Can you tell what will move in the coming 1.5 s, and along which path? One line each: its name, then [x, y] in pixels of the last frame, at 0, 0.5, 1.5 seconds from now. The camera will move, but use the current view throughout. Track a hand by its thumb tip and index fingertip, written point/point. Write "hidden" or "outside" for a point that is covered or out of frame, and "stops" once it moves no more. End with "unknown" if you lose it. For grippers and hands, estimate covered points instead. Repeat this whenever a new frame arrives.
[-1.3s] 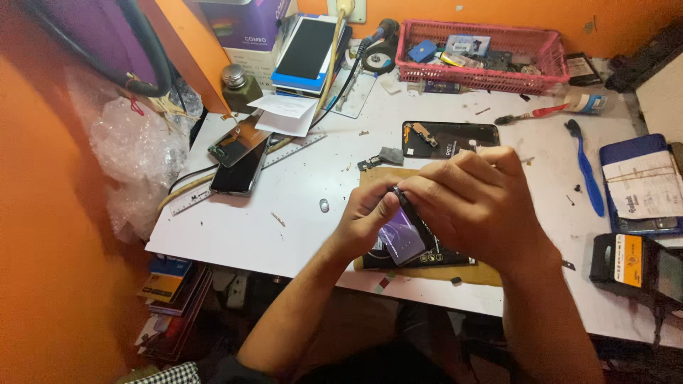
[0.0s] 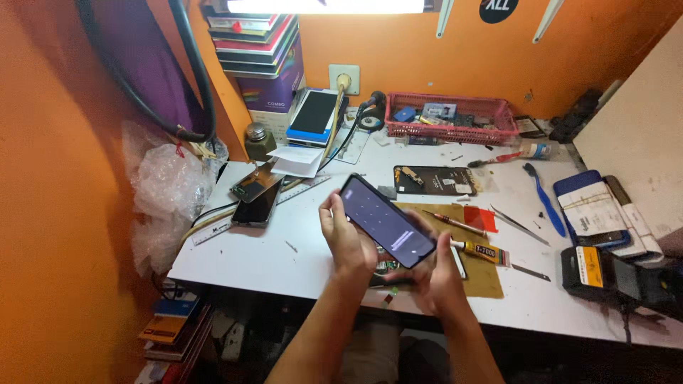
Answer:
smartphone with lit purple screen: [386, 221] [417, 246] [382, 227]
left hand: [334, 202]/[339, 199] [386, 233]/[414, 264] [366, 231]/[385, 225]
right hand: [448, 237]/[411, 219] [445, 200]/[440, 234] [397, 274]/[408, 221]

